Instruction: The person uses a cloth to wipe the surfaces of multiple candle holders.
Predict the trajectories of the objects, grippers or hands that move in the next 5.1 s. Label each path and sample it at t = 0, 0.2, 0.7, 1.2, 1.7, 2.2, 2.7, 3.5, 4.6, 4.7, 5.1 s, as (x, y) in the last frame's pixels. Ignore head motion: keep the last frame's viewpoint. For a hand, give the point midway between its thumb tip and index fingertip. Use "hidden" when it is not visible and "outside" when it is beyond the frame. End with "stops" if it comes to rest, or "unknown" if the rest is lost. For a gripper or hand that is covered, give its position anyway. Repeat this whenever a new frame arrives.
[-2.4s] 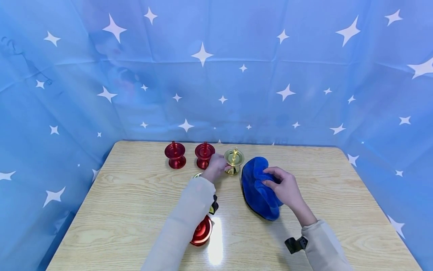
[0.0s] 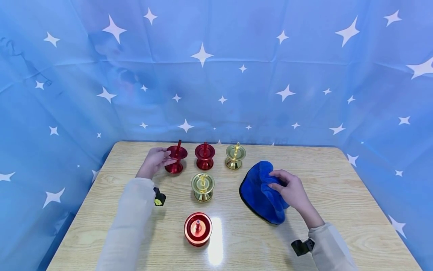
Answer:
red candle holder: (175, 157) (178, 153) (202, 146) (233, 164) (236, 168) (236, 176) (237, 179) (237, 177) (236, 184) stops
blue cloth: (261, 192) (262, 192) (265, 183) (257, 176) (254, 178) (252, 188) (250, 189) (258, 188) (251, 193) (252, 193) (255, 190)
left hand: (175, 151) (178, 146) (202, 141) (235, 158) (239, 164) (242, 171) (245, 171) (241, 169) stops
right hand: (275, 180) (275, 180) (278, 170) (271, 161) (259, 167) (250, 176) (250, 178) (261, 172) (248, 182) (249, 182) (255, 179)

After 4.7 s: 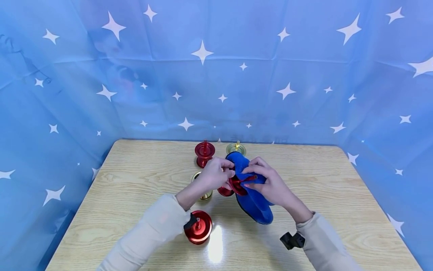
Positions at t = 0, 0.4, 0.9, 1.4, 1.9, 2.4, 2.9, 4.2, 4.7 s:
red candle holder: (236, 184) (236, 182) (235, 166) (234, 163) (234, 164) (233, 164) (233, 174) (235, 166) (235, 167)
blue cloth: (252, 192) (255, 189) (254, 178) (247, 174) (243, 180) (243, 181) (246, 186) stops
left hand: (242, 170) (241, 171) (237, 163) stops
right hand: (249, 180) (255, 178) (265, 164) (256, 171) (252, 173) (251, 174) (252, 174) (256, 167) (254, 172)

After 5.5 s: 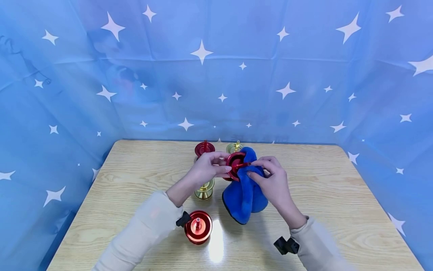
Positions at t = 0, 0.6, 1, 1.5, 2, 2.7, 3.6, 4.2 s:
blue cloth: (246, 189) (250, 188) (247, 188) (248, 188) (250, 186) (253, 189) (254, 191) (258, 180)
left hand: (237, 163) (237, 164) (236, 162) (237, 163) (241, 164) (239, 166) (240, 176) (237, 169)
right hand: (255, 168) (254, 169) (255, 171) (255, 170) (259, 165) (259, 163) (259, 160) (272, 153)

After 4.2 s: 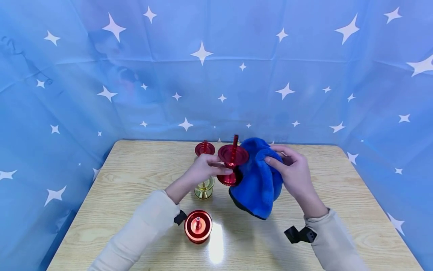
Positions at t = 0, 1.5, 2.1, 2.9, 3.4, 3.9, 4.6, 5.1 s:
blue cloth: (257, 179) (246, 182) (247, 184) (248, 186) (244, 188) (248, 186) (246, 182) (250, 188)
right hand: (271, 153) (255, 167) (254, 170) (254, 167) (255, 168) (253, 166) (256, 166) (252, 169)

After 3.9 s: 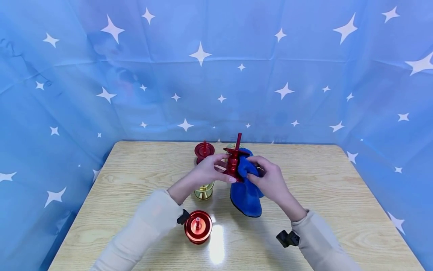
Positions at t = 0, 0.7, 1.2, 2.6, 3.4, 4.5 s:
left hand: (239, 167) (236, 165) (240, 170) (237, 168) (237, 166) (231, 153)

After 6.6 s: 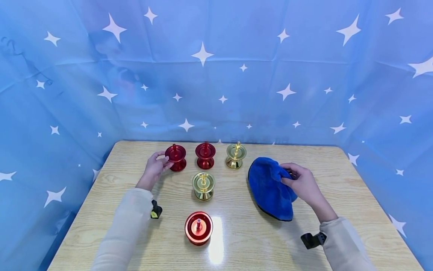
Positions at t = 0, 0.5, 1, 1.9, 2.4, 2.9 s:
blue cloth: (270, 189) (290, 180) (302, 175) (269, 186) (272, 180) (284, 172)
right hand: (285, 173) (305, 164) (315, 159) (274, 183) (279, 175) (288, 168)

